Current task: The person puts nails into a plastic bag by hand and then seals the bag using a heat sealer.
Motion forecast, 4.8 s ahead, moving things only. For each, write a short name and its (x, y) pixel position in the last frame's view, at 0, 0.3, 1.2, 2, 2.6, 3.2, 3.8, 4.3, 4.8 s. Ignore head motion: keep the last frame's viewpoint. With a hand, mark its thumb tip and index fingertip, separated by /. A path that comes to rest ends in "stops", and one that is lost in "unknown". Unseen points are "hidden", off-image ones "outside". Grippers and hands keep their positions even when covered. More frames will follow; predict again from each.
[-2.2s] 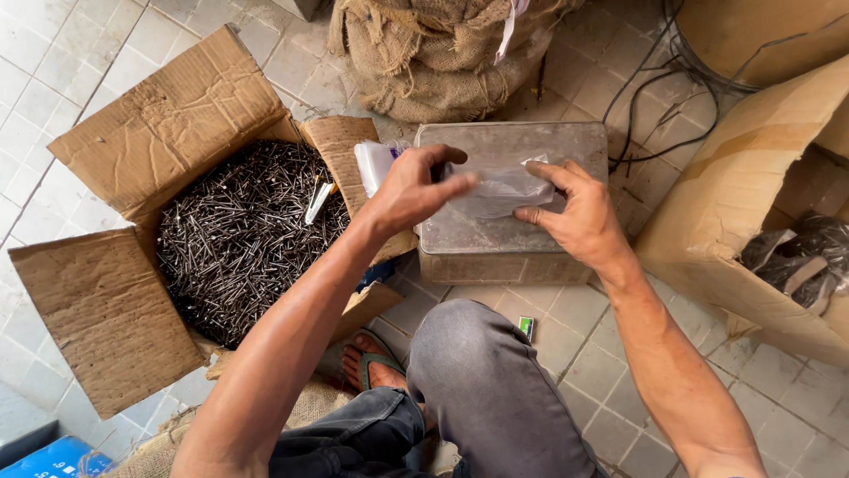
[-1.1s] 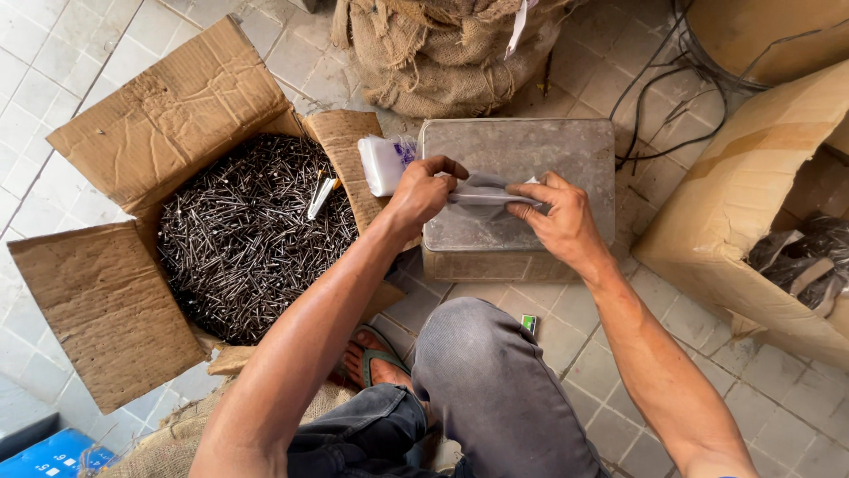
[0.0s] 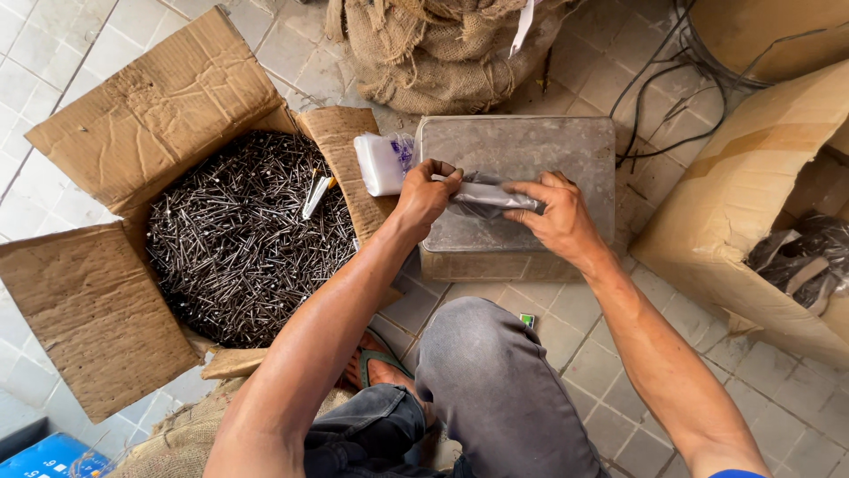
clear plastic bag filled with nails: (486, 197) (484, 198) (489, 191) (488, 190) (490, 188) (487, 193) (488, 192) (500, 193) (501, 186)
left hand: (464, 173)/(458, 174) (461, 175)/(450, 182) (476, 193)/(464, 182) (472, 185)/(462, 182) (472, 177)/(461, 189) (473, 174)/(466, 197) (475, 171)/(461, 185) (493, 187)/(487, 184) (491, 179)/(487, 178)
right hand: (504, 216)/(507, 190) (507, 204)/(508, 196) (512, 185)/(513, 185) (505, 188)/(510, 186) (508, 172)/(517, 181) (501, 201)/(500, 178) (504, 189)/(510, 185) (545, 214)/(557, 210) (459, 281)/(460, 277)

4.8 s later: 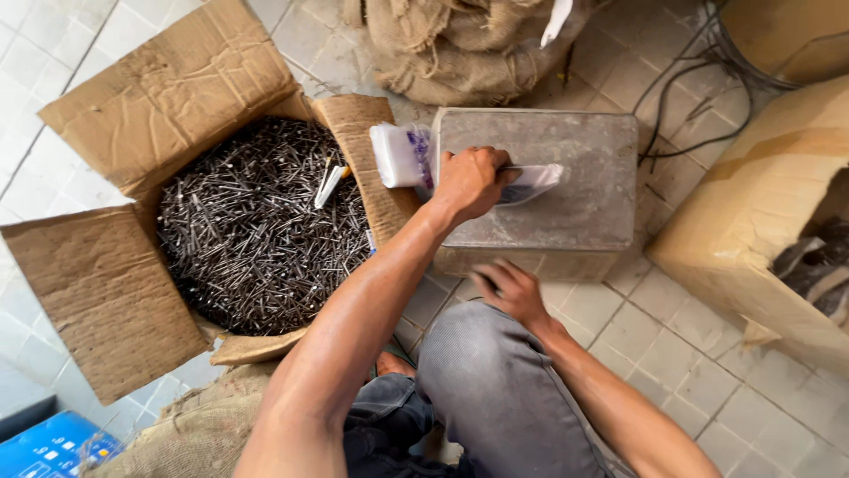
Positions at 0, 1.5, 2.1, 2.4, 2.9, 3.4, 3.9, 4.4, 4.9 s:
clear plastic bag filled with nails: (523, 182) (528, 174) (516, 182) (518, 181) (523, 178) (496, 179) (488, 183) (493, 185) (501, 180)
metal stapler with yellow tips: (329, 183) (608, 176) (552, 157) (555, 153) (550, 152) (533, 152) (496, 154) (499, 152) (542, 141)
left hand: (513, 175)/(508, 174) (519, 166)/(514, 164) (521, 166)/(513, 166) (526, 177)/(516, 161) (535, 188)/(522, 166) (483, 172)/(484, 164) (470, 173)/(472, 132) (492, 190)/(478, 175) (490, 175)/(487, 166)
right hand: (473, 277)/(474, 273) (573, 195)/(595, 157) (537, 171)/(543, 140) (537, 166)/(543, 141) (535, 164)/(543, 147) (516, 167)/(525, 136) (480, 164)/(489, 139) (483, 161)/(493, 152) (519, 160)/(522, 138)

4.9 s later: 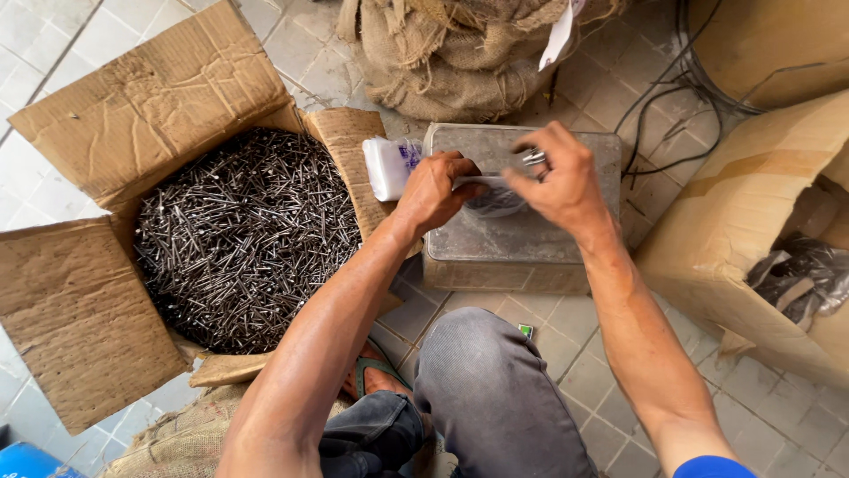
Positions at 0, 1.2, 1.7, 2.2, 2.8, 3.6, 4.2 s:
clear plastic bag filled with nails: (492, 197) (840, 227) (821, 255) hidden hidden hidden hidden
metal stapler with yellow tips: (533, 159) outside outside (475, 214) (314, 160) (320, 165) (320, 165)
left hand: (481, 191)/(478, 182) (475, 204)/(454, 165) (438, 202)/(423, 169) (346, 181)/(331, 159) (257, 239)/(241, 237) (323, 192)/(307, 176) (387, 193)/(399, 174)
right hand: (511, 178)/(513, 156) outside outside (469, 215)/(472, 189) (305, 172)/(300, 170) (403, 161)/(405, 162) (414, 152)/(412, 164)

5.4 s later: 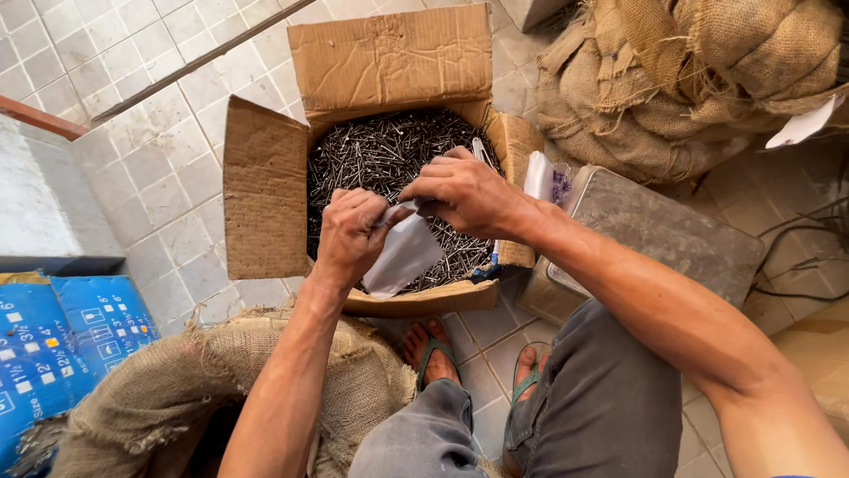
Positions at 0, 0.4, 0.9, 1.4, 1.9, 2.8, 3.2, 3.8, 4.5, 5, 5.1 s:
clear plastic bag: (402, 252) (388, 231) (389, 229) (392, 240) (346, 214) (368, 212) (386, 215) (400, 224) (407, 232) (400, 222) (399, 223)
handful of nails: hidden hidden hidden hidden hidden hidden hidden (410, 178) (404, 165) (414, 204) (412, 214)
left hand: (408, 212)/(385, 223) (398, 212)/(388, 181) (385, 228)/(366, 237) (379, 235)/(371, 234) (315, 227)/(320, 232) (359, 241)/(366, 246) (400, 243)/(394, 236) (389, 235)/(389, 246) (405, 228)/(407, 235) (411, 235)/(413, 245) (412, 236)/(412, 246)
right hand: (415, 207)/(405, 198) (393, 193)/(399, 195) (406, 197)/(416, 192) (413, 178)/(417, 177) (368, 208)/(367, 155) (367, 200)/(355, 176) (385, 196)/(366, 191) (412, 195)/(401, 177) (414, 186)/(408, 149) (427, 223)/(405, 205) (422, 225)/(400, 210)

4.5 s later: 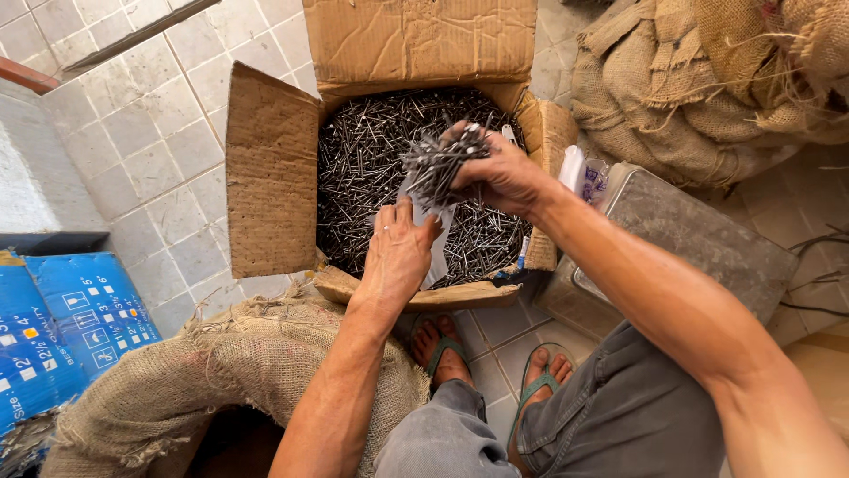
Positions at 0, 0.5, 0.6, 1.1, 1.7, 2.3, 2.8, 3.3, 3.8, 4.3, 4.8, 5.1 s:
handful of nails: (440, 162) (439, 200) (438, 212) hidden hidden hidden hidden hidden hidden hidden hidden hidden
left hand: (431, 228)/(431, 234) (436, 235)/(436, 246) (437, 236)/(435, 246) (439, 242)/(432, 247) (442, 228)/(437, 228) (410, 247)/(411, 231) (418, 246)/(411, 213) (437, 241)/(415, 207) (451, 237)/(410, 209) (449, 239)/(410, 208) stops
right hand: (450, 187)/(446, 143) (454, 223)/(429, 199) (449, 225)/(424, 205) (466, 221)/(430, 212) (460, 216)/(444, 233) (460, 191)/(449, 194) (461, 228)/(443, 160) (464, 219)/(453, 180) (466, 178)/(458, 176) (470, 184)/(453, 173) (451, 197)/(448, 175) (447, 196)/(450, 181)

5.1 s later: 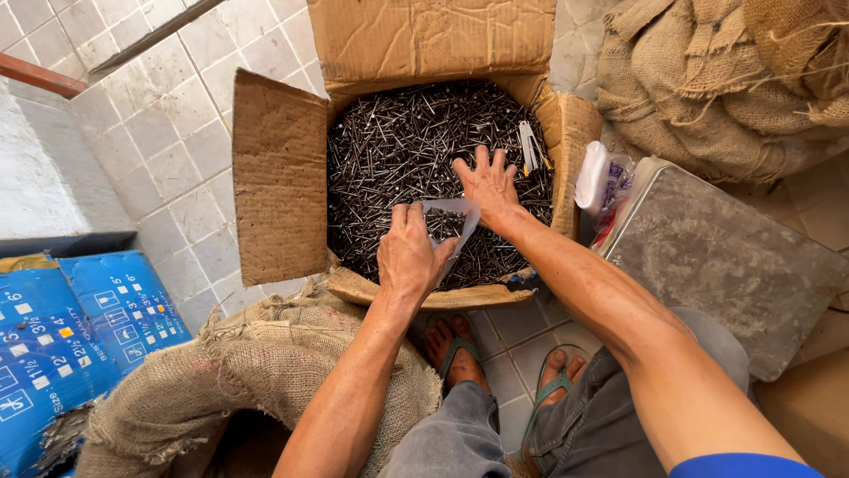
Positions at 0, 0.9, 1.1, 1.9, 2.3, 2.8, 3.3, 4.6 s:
handful of nails: hidden hidden hidden (469, 162) (440, 213) hidden hidden hidden
left hand: (454, 241)/(420, 207) (436, 240)/(421, 205) (436, 241)/(421, 205) (442, 240)/(426, 198) (441, 241)/(433, 205) (427, 245)/(423, 199) stops
right hand: (460, 192)/(463, 177) (476, 180)/(469, 176) (477, 178)/(469, 176) (474, 185)/(471, 156) (444, 236)/(428, 217) (456, 219)/(438, 197) (495, 238)/(476, 188) (498, 204)/(487, 199)

